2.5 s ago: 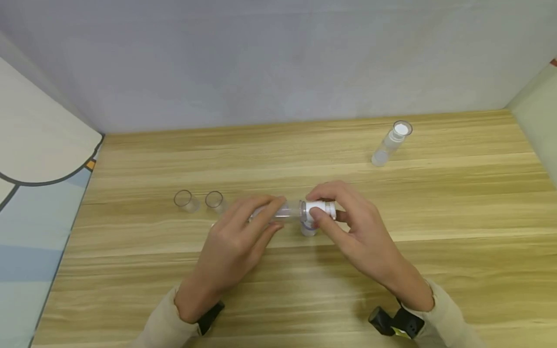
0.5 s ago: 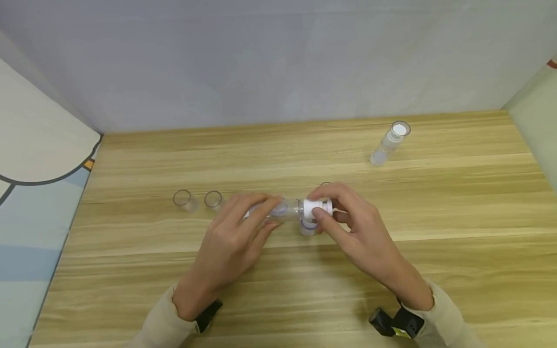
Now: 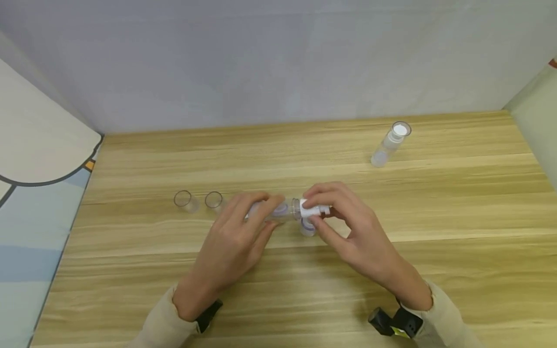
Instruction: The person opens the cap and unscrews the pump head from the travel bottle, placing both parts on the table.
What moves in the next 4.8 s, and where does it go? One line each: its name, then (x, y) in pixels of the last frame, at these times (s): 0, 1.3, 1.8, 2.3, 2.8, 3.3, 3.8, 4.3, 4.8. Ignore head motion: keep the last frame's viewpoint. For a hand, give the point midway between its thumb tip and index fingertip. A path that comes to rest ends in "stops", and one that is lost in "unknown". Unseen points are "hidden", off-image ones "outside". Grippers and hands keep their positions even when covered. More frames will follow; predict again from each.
white pump head: (314, 208) (316, 210) (318, 208) (321, 208) (324, 206) (343, 193) (356, 187) (359, 194) (359, 197)
right hand: (303, 212) (304, 209) (304, 213) (308, 211) (313, 207) (332, 194) (346, 185) (348, 190) (348, 194)

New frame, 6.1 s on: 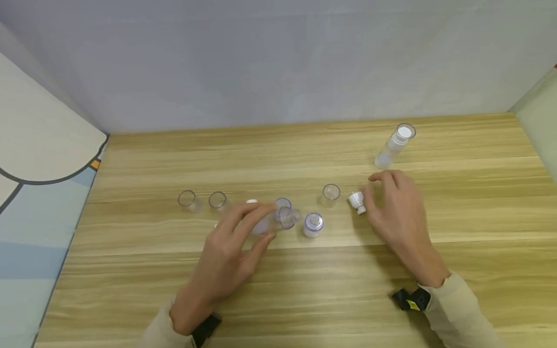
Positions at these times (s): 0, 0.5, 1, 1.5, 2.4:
clear travel bottle body: (273, 220) (275, 240) (279, 253) (277, 251) (273, 244)
left hand: (273, 218) (275, 235) (279, 248) (276, 248) (272, 242)
right hand: (361, 185) (374, 177) (385, 167) (382, 157) (380, 155)

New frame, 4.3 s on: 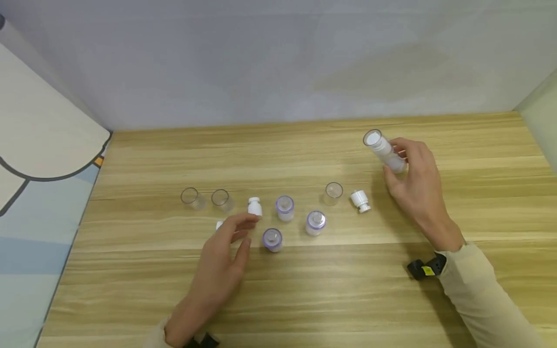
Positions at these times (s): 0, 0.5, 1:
clear travel bottle with white pump: (387, 154) (381, 158) (372, 165)
clear plastic cap: (377, 142) (365, 150) (354, 160)
left hand: (252, 226) (245, 216) (249, 211)
right hand: (380, 157) (377, 162) (369, 169)

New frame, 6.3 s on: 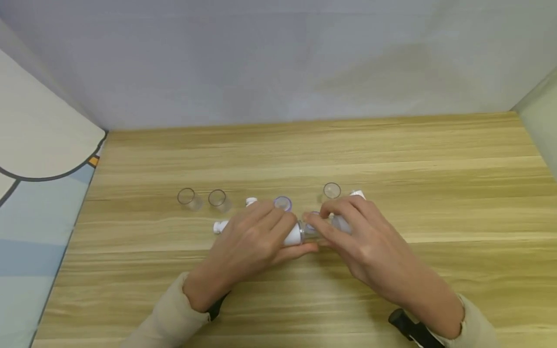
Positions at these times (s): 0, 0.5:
left hand: (296, 234) (303, 223)

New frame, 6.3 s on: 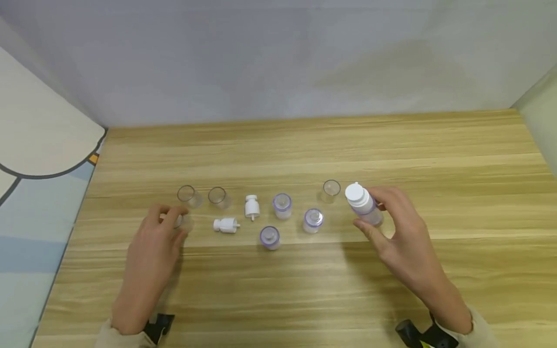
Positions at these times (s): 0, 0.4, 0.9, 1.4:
clear travel bottle with white pump: (365, 206) (362, 206) (352, 209) (337, 212)
left hand: (189, 219) (174, 220) (190, 213) (233, 205)
right hand: (350, 206) (348, 207) (340, 209) (330, 210)

